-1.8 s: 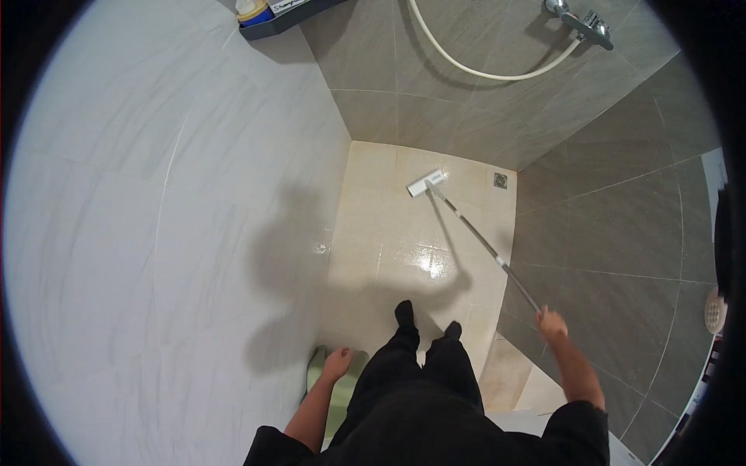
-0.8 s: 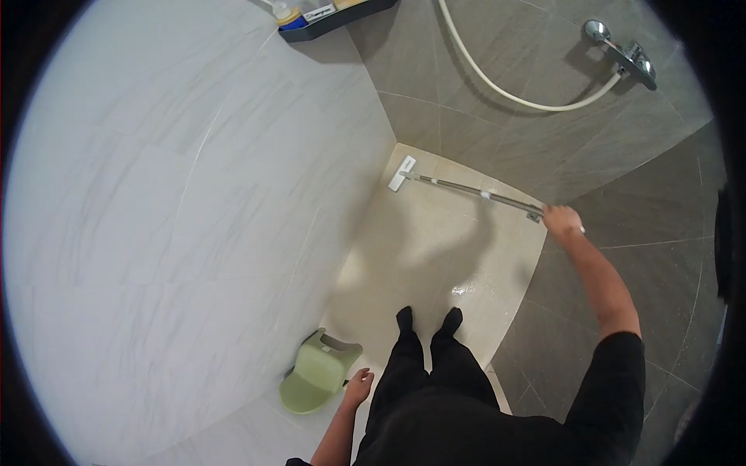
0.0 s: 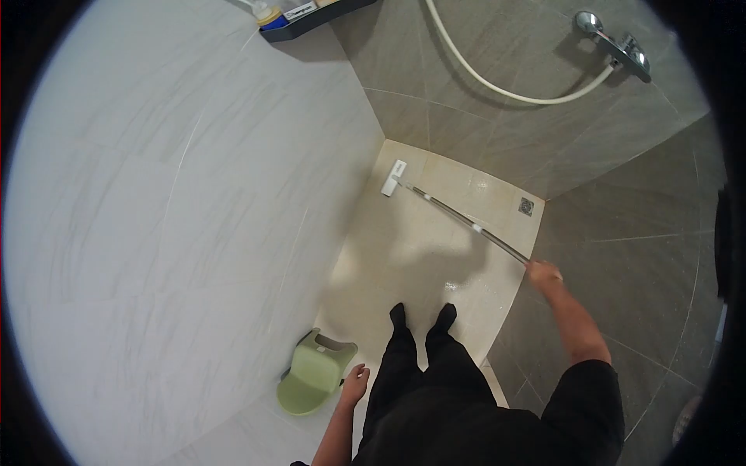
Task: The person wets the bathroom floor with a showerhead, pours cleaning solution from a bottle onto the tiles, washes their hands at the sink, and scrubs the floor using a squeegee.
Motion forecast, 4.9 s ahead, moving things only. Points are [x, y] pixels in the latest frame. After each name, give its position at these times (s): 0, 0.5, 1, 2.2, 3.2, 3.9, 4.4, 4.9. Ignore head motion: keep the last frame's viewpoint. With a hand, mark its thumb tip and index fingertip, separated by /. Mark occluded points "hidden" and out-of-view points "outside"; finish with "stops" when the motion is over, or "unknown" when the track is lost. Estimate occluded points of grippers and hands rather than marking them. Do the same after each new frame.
long-handled squeegee brush with white head: [464, 221] [461, 195] [516, 266] [486, 362] [497, 380] [482, 416] [534, 310] [487, 367]
left hand: [367, 370]/[362, 367] [367, 397]/[363, 393] [374, 369]/[370, 365] unknown
right hand: [526, 261]/[532, 262] [519, 224]/[529, 226] [546, 346]/[551, 355] [452, 427]/[447, 434] [474, 430]/[485, 419] outside/[464, 463] [516, 371]/[523, 360] [462, 450]/[476, 440]

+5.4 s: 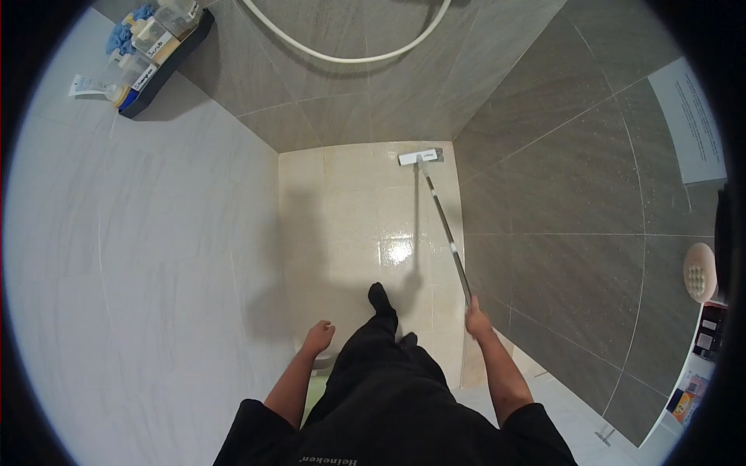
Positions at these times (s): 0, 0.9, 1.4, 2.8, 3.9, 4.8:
long-handled squeegee brush with white head: [448, 233] [444, 267] [436, 328] [331, 244] [318, 229] [312, 235]
left hand: [334, 327]/[328, 323] [357, 377]/[348, 370] [336, 370]/[331, 365] [277, 361]/[276, 358] [281, 367]/[280, 364] [272, 363]/[272, 361]
right hand: [469, 311]/[475, 296] [467, 326]/[471, 313] [476, 394]/[482, 384] [368, 301]/[380, 302] [365, 282]/[376, 280] [339, 296]/[345, 301]

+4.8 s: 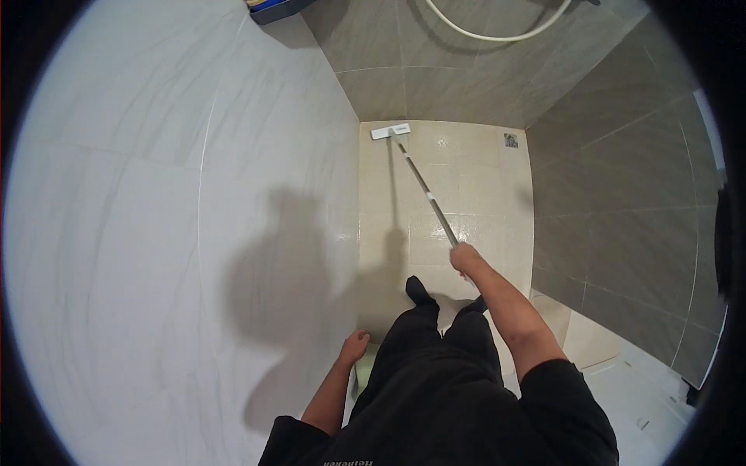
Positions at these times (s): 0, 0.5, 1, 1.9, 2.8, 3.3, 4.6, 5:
long-handled squeegee brush with white head: [430, 196] [428, 252] [416, 256] [532, 283] [556, 323] [531, 338] [445, 256] [425, 284]
left hand: [369, 335]/[364, 333] [378, 327]/[370, 316] [441, 280]/[440, 272] [548, 299]/[540, 301] [522, 316]/[526, 312] [494, 323]/[496, 321] [447, 272]/[449, 269] [451, 288]/[458, 289]
right hand: [454, 260]/[458, 265] [468, 316]/[477, 326] [503, 352]/[495, 349] unknown

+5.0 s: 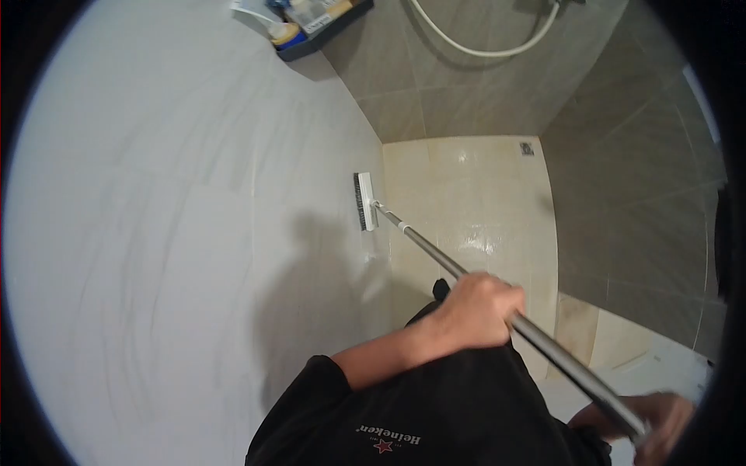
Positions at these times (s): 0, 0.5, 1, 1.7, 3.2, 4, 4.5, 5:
long-handled squeegee brush with white head: [478, 288] [527, 267] [598, 310] [557, 270] [520, 211] [459, 187] [480, 161] [459, 189]
left hand: [500, 294]/[508, 293] [512, 263]/[513, 262] [562, 282]/[565, 282] [520, 247]/[522, 244] [485, 205]/[487, 203] [444, 187]/[437, 189] [460, 162]/[455, 163] [448, 191]/[440, 192]

